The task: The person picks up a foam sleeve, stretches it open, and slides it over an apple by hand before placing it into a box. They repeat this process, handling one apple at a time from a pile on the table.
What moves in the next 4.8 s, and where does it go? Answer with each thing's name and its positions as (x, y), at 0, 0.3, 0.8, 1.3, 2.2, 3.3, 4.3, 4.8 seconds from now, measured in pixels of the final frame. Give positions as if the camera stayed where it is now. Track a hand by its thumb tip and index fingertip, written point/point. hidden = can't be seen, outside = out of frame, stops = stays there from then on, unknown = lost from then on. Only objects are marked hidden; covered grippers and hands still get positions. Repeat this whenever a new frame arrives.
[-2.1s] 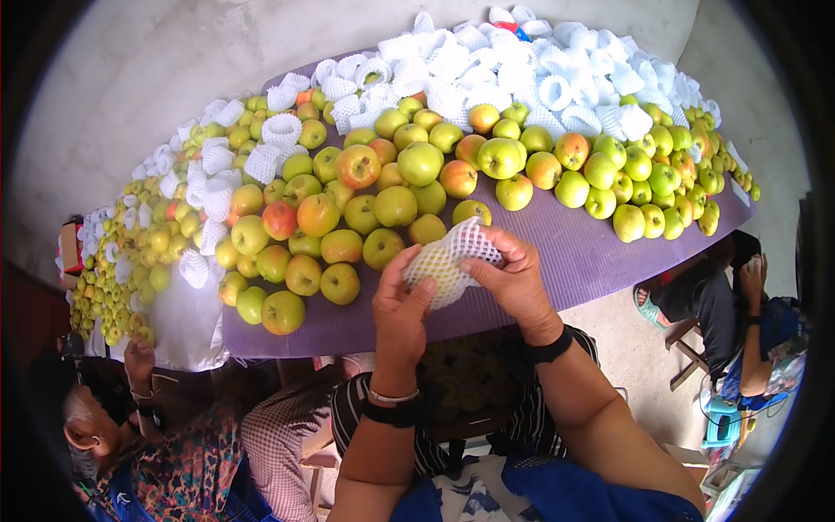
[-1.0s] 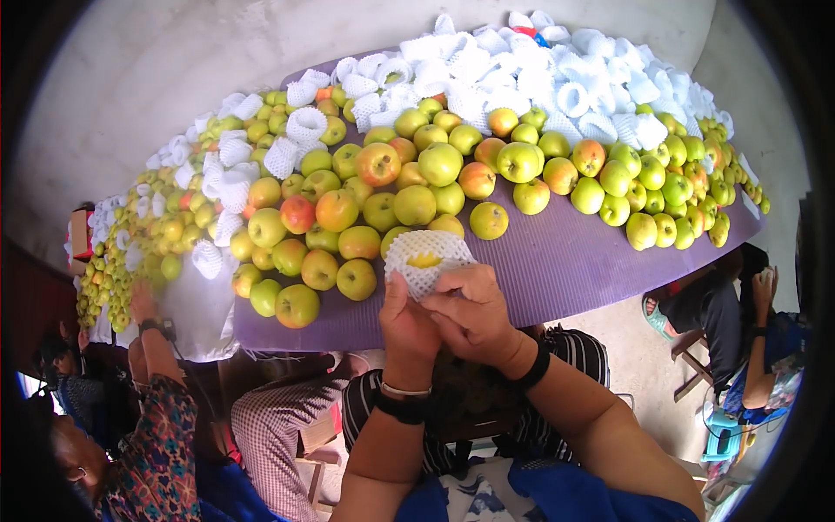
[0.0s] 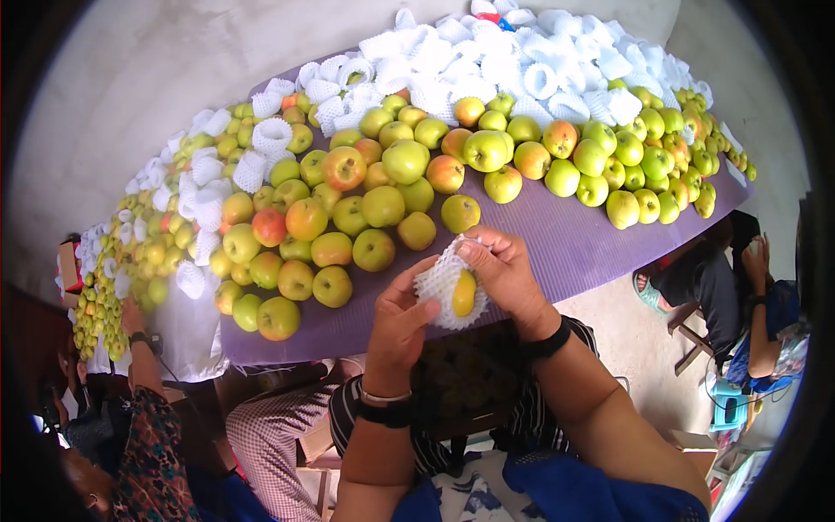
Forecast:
yellow apple: (454, 292) (451, 282) (446, 274) (430, 252) (421, 280) (401, 301) (462, 399) (487, 347)
white foam net sleeve: (446, 287) (444, 282) (445, 278) (429, 260) (422, 283) (398, 306) (455, 406) (481, 351)
left hand: (438, 304)/(435, 259) (421, 295)/(429, 252) (415, 280)/(436, 255) (409, 282)/(416, 243) (403, 293)/(408, 253) (344, 296)/(385, 268) (392, 372)/(413, 381) (461, 380)/(459, 373)
right hand: (461, 246)/(453, 250) (466, 234)/(456, 247) (481, 225)/(467, 239) (435, 292)/(446, 215) (435, 298)/(426, 238) (413, 304)/(412, 265) (464, 420)/(443, 381) (473, 353)/(485, 329)

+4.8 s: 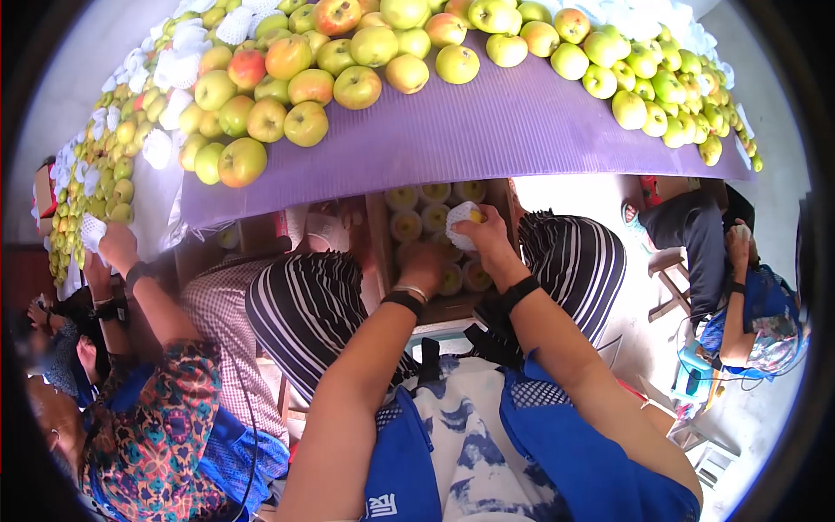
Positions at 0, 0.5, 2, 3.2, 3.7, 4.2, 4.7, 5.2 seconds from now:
left hand: (437, 261)/(434, 253) (431, 271)/(432, 261) (418, 252)/(426, 239) (413, 247)/(418, 245) (417, 242)/(421, 237) (472, 240)/(464, 241) (380, 89)/(400, 115) (343, 89)/(364, 105)
right hand: (454, 225)/(469, 204) (455, 219)/(472, 202) (438, 283)/(430, 275) (425, 266)/(423, 254) (426, 263)/(425, 253) (414, 255)/(407, 249) (473, 148)/(464, 149) outside

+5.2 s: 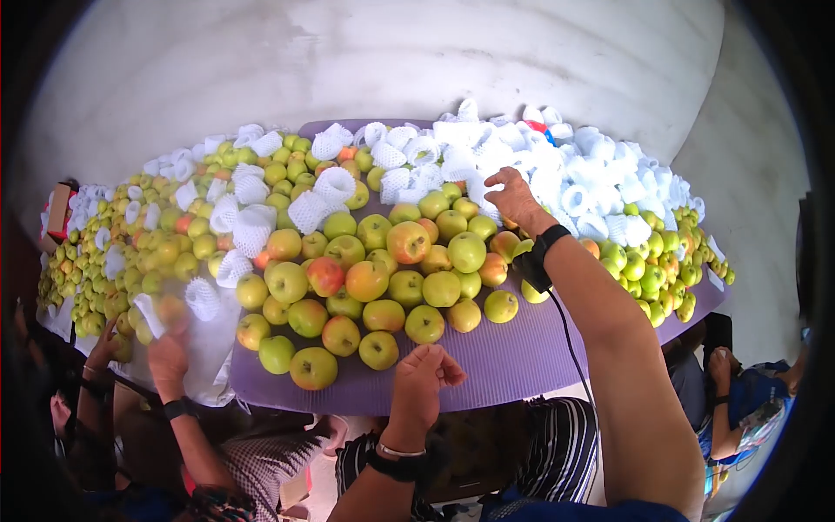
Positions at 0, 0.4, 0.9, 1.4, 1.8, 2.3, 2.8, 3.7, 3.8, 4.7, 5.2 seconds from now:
white foam net sleeve: (485, 191) (481, 190) (473, 331) (492, 324) (523, 326) (470, 357) (467, 355) (500, 407) (501, 411) (478, 366) (475, 364)
left hand: (434, 346)/(449, 362) (426, 347)/(439, 359) (448, 344)/(453, 327) (490, 354)/(479, 345) (510, 353)/(499, 355) (468, 341)/(462, 323) (479, 350)/(470, 328) (579, 464)/(541, 451) (581, 472)/(539, 458) (456, 366)/(466, 351) (459, 365)/(461, 356)
right hand: (489, 196)/(488, 186) (488, 192)/(486, 186) (496, 335)/(487, 317) (499, 343)/(502, 322) (533, 326)/(543, 323) (522, 368)/(506, 336) (468, 392)/(457, 364) (461, 395)/(487, 398) (459, 398)/(486, 401) (468, 368)/(476, 364) (483, 363)/(489, 344)

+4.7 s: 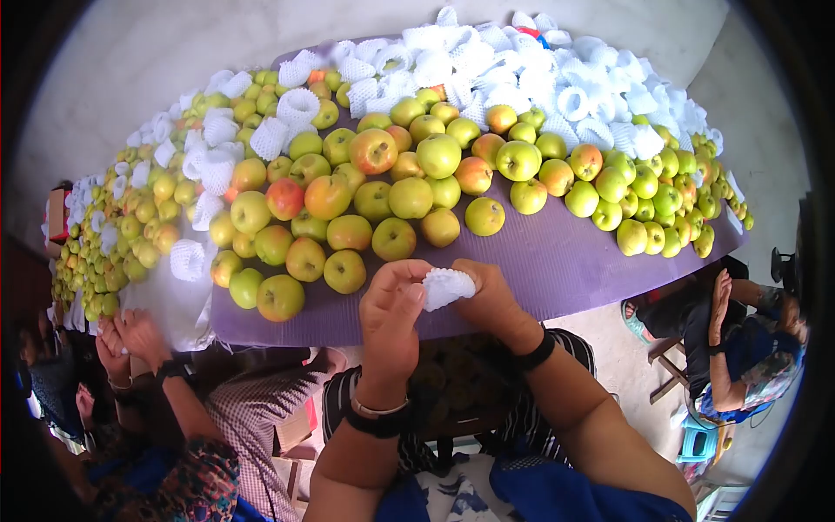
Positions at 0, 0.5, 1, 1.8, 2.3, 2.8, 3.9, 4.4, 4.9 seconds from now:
white foam net sleeve: (446, 287) (444, 284) (389, 248) (385, 234) (395, 242) (419, 246) (442, 235) (446, 231) (453, 227)
green apple with a slight blush: (484, 217) (484, 217) (482, 214) (421, 311) (459, 268) (461, 253) (437, 259) (459, 254) (455, 249)
left hand: (402, 285)/(421, 268) (421, 285)/(423, 274) (367, 265)/(360, 257) (380, 257)/(365, 261) (420, 266)/(410, 265) (437, 275)/(429, 273) (433, 274)/(410, 239) (434, 276)/(422, 263) (439, 272)/(420, 235)
right hand: (442, 290)/(452, 285) (457, 283)/(464, 261) (477, 223)/(489, 191) (429, 357)/(412, 265) (478, 294)/(446, 234) (448, 283)/(462, 222) (470, 274)/(475, 247) (454, 287)/(470, 226) (453, 281)/(481, 224)

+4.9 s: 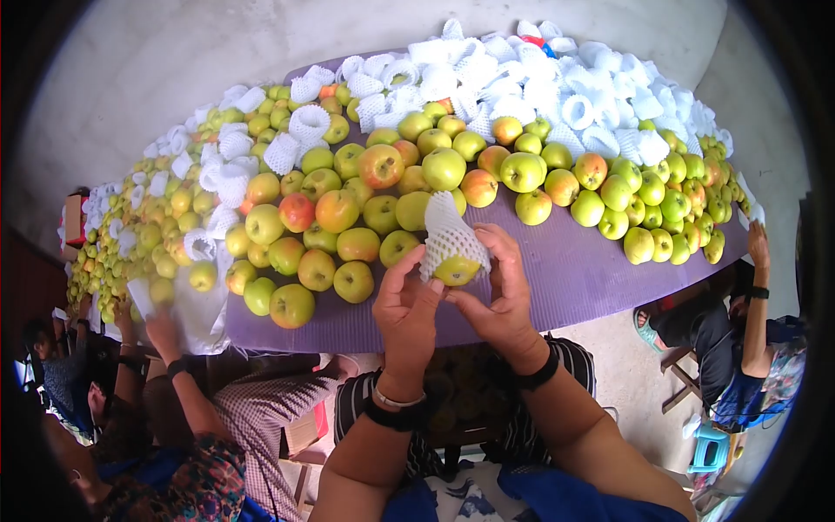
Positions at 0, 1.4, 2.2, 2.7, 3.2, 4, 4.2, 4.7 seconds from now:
white foam net sleeve: (451, 240) (465, 260) (451, 261) (428, 262) (463, 281) (471, 279) (471, 275) (453, 289)
green apple with a slight blush: (455, 261) (447, 271) (442, 269) (430, 262) (464, 282) (475, 277) (476, 277) (456, 290)
left hand: (439, 283)/(421, 247) (441, 286)/(424, 242) (441, 283)/(422, 247) (399, 276)/(410, 247) (448, 289)/(447, 250) (440, 285)/(444, 243) (434, 279)/(452, 247) (408, 269)/(449, 253)
right hand: (453, 291)/(477, 236) (494, 261)/(494, 243) (454, 295)/(454, 271) (430, 326)/(428, 319) (487, 270)/(490, 248) (498, 261)/(489, 253) (504, 250)/(490, 246) (490, 264)/(487, 253)

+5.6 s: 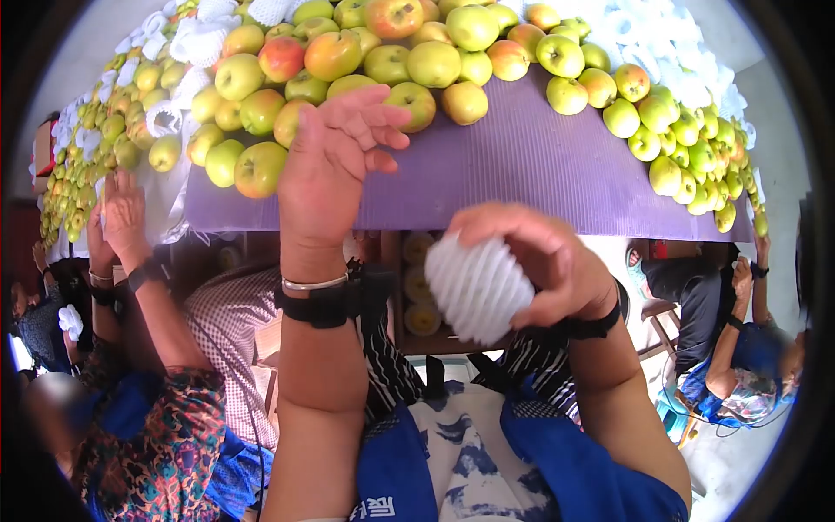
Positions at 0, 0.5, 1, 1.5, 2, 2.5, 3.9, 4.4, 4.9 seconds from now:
white foam net sleeve: (478, 287) (466, 282) (452, 312) (445, 317) (450, 318) hidden hidden hidden hidden
green apple with a slight blush: (483, 283) (471, 279) (454, 312) (449, 317) (453, 318) hidden hidden hidden hidden
white foam net sleeve: hidden hidden hidden hidden hidden hidden outside (491, 112) (480, 139)
left hand: (300, 104)/(387, 92) (257, 115)/(351, 88) (263, 116)/(346, 91) (311, 113)/(371, 95) (349, 115)/(393, 109) (330, 105)/(369, 103) (392, 99)/(413, 96) (425, 102)/(444, 93) (449, 122)/(462, 104)
right hand: (513, 320)/(469, 234) (462, 289)/(460, 259) (451, 324)/(457, 293) (449, 325)/(445, 303) (448, 324)/(451, 297) (444, 325)/(438, 307) (535, 7)/outside (527, 132)/(530, 107) (516, 156)/(510, 135)

